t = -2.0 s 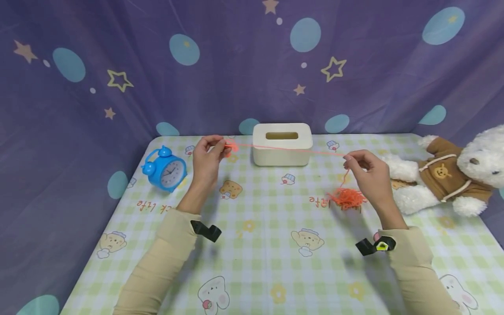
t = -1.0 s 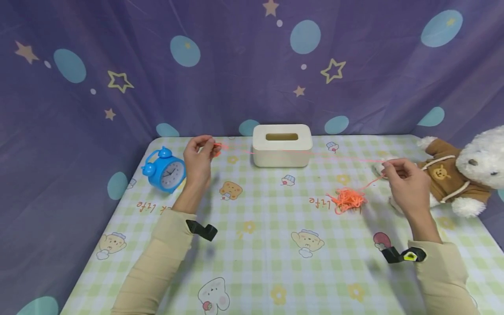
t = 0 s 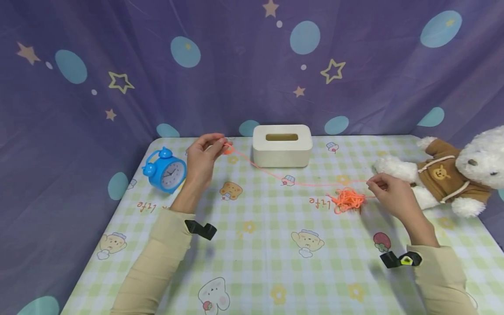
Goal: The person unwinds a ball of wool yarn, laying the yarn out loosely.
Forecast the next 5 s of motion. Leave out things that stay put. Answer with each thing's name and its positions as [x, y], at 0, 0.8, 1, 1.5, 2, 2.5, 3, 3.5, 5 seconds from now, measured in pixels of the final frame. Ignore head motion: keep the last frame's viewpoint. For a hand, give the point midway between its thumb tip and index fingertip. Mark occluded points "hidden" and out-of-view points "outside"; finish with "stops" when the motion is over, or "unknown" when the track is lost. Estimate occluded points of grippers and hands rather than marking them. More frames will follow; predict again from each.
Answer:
orange wool yarn: [228, 148] [234, 151] [236, 151] [239, 151] [240, 152] [239, 152] [236, 152] [239, 155] [247, 169]
left hand: [219, 137] [225, 140] [226, 140] [229, 141] [230, 142] [229, 141] [226, 141] [230, 147] [249, 171]
right hand: [362, 183] [312, 168] [282, 168] [251, 171] [251, 166] [245, 168] [244, 163] [244, 147] [263, 123]

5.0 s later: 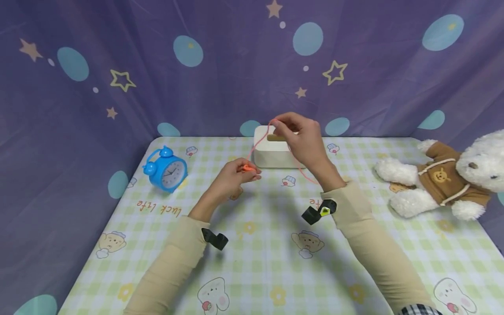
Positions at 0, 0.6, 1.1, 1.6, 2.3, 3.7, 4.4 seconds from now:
orange wool yarn: [249, 169] [244, 160] [239, 158] [234, 158] [232, 155] [245, 159] [244, 158]
left hand: [251, 171] [241, 158] [236, 157] [231, 155] [229, 152] [244, 158] [242, 158]
right hand: [266, 123] [308, 134] [334, 149] [354, 153] [357, 173] [260, 170] [275, 158]

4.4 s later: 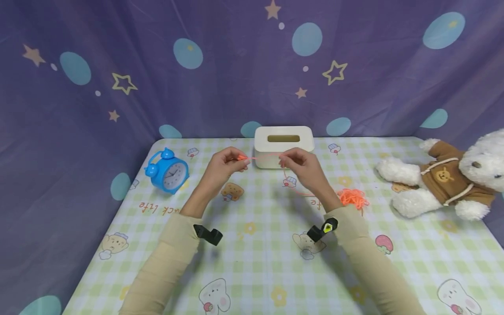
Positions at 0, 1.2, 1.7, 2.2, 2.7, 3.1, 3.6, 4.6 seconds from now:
orange wool yarn: [244, 159] [295, 151] [300, 152] [300, 152] [296, 153] [291, 161] [285, 174] [282, 184]
left hand: [242, 159] [236, 158] [234, 155] [229, 154] [221, 153] [219, 160] [219, 175] [221, 187]
right hand: [275, 159] [346, 146] [355, 149] [358, 151] [356, 153] [345, 159] [332, 170] [324, 180]

